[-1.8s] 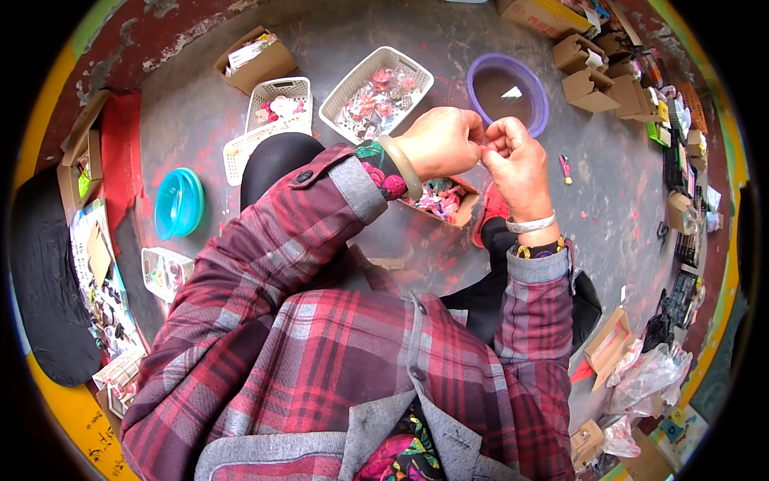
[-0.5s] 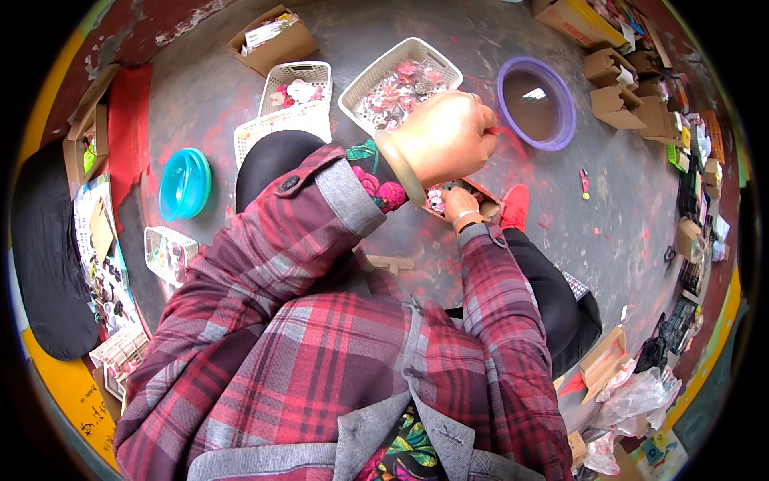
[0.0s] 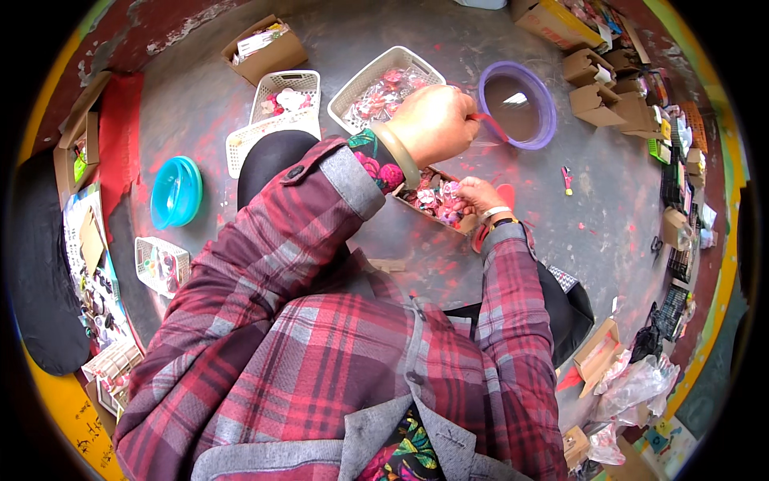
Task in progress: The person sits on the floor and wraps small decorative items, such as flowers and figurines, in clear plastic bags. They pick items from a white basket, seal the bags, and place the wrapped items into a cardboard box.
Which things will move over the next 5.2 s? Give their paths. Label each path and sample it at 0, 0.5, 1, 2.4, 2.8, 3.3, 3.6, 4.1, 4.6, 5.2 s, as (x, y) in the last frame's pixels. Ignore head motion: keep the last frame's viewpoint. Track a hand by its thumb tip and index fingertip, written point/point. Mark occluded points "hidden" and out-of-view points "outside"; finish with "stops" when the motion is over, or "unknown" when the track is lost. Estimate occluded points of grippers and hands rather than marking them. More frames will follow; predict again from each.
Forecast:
small clear plastic bag: (488, 125) (489, 126) (496, 145) (510, 166) (498, 152) (491, 159) (492, 168) (495, 186) (497, 185) (520, 166)
orange-brown flower ornament: hidden (501, 200) (523, 167) (514, 152) (531, 153) (506, 169) (503, 177) (495, 192) (494, 193) (515, 176)
small pink-purple ornament: hidden (533, 210) (559, 164) (534, 206) (550, 206) hidden hidden hidden hidden (554, 219)
left hand: (474, 126)/(467, 119) (474, 130)/(466, 123) (484, 148)/(475, 139) (499, 171)/(498, 166) (490, 163)/(478, 164) (484, 165)/(479, 161) (477, 169)/(478, 166) (476, 177)/(482, 180) (488, 178)/(492, 179) (510, 156)/(516, 162)
right hand: (457, 188)/(457, 188) (544, 216)/(536, 203) (572, 171)/(558, 147) (531, 167)/(528, 157) (549, 167)/(547, 152) (526, 178)/(526, 170) (523, 184)/(521, 178) (511, 193)/(514, 193) (510, 188)/(513, 187) (544, 176)/(543, 161)

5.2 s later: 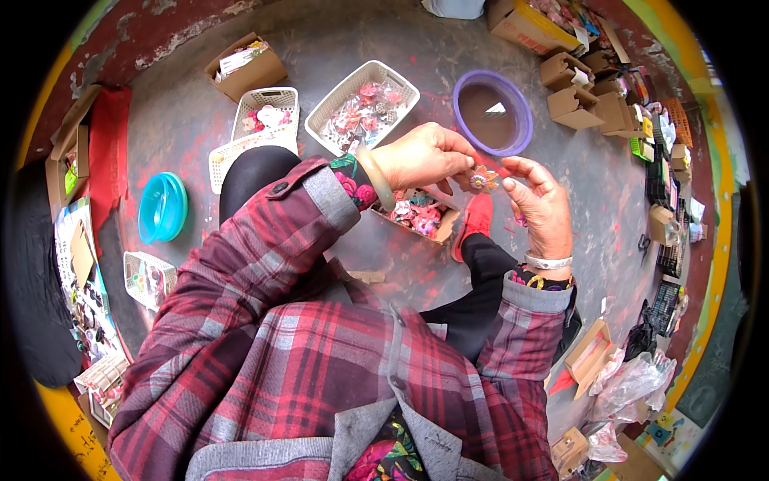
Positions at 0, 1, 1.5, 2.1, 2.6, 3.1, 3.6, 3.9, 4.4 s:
small clear plastic bag: (483, 170) (481, 164) (485, 163) (478, 164) (471, 175) (472, 173) (451, 145) (451, 139) (451, 137)
orange-brown flower ornament: (478, 180) (472, 183) (475, 182) (469, 186) (469, 185) (468, 184) (448, 158) (449, 149) (449, 147)
small pink-purple ornament: (520, 220) (508, 215) (505, 207) hidden hidden (526, 194) (537, 191) hidden hidden
left hand: (471, 161)/(479, 167) (472, 146)/(481, 157) (474, 148)/(481, 154) (474, 156)/(479, 165) (470, 175)/(475, 170) (471, 152)/(479, 162) (453, 127)/(460, 136) (450, 117)/(458, 125) (448, 115)/(457, 122)
right hand: (507, 178)/(507, 164) (495, 173)/(490, 169) (500, 164)/(491, 167) (490, 164)/(492, 153) (481, 171)/(482, 164) (530, 158)/(528, 154) (545, 158)/(543, 155) (474, 166)/(473, 165) (439, 191)/(438, 191)

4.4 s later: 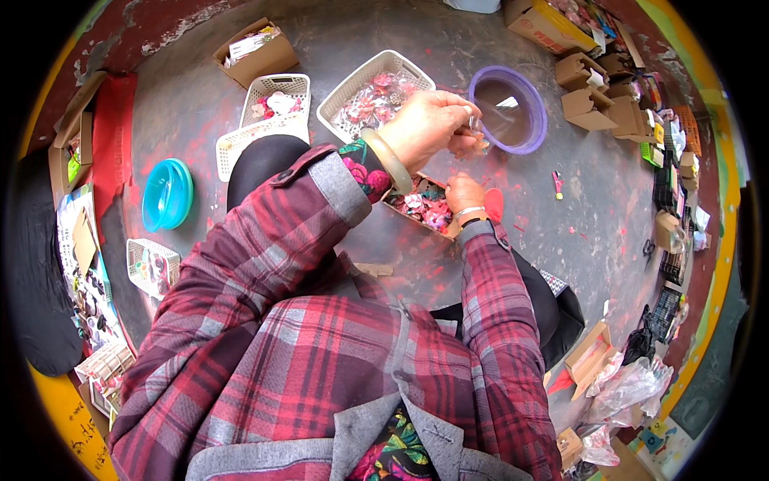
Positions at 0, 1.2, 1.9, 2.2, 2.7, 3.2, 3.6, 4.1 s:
small clear plastic bag: (473, 135) (492, 156) (497, 156) (496, 158) (493, 155) (494, 172) (499, 173) (509, 159)
orange-brown flower ornament: (471, 144) (484, 168) (488, 176) (488, 174) (483, 166) (486, 177) (491, 189) (502, 174)
small pink-purple ornament: hidden (519, 193) (527, 194) (528, 196) (535, 197) (523, 198) (527, 200) (537, 198)
left hand: (472, 112)/(480, 120) (486, 130)/(494, 139) (485, 129)/(500, 132) (494, 129)/(500, 131) (496, 134)/(496, 135) (504, 156)/(501, 150) (508, 152)/(501, 163) (500, 136)/(498, 133)
right hand: (451, 186)/(450, 186) (510, 155)/(510, 145) (522, 159)/(518, 145) (523, 160)/(516, 149) (532, 154)/(524, 139) (512, 160)/(512, 159) (517, 162)/(519, 169) (534, 158)/(533, 154)

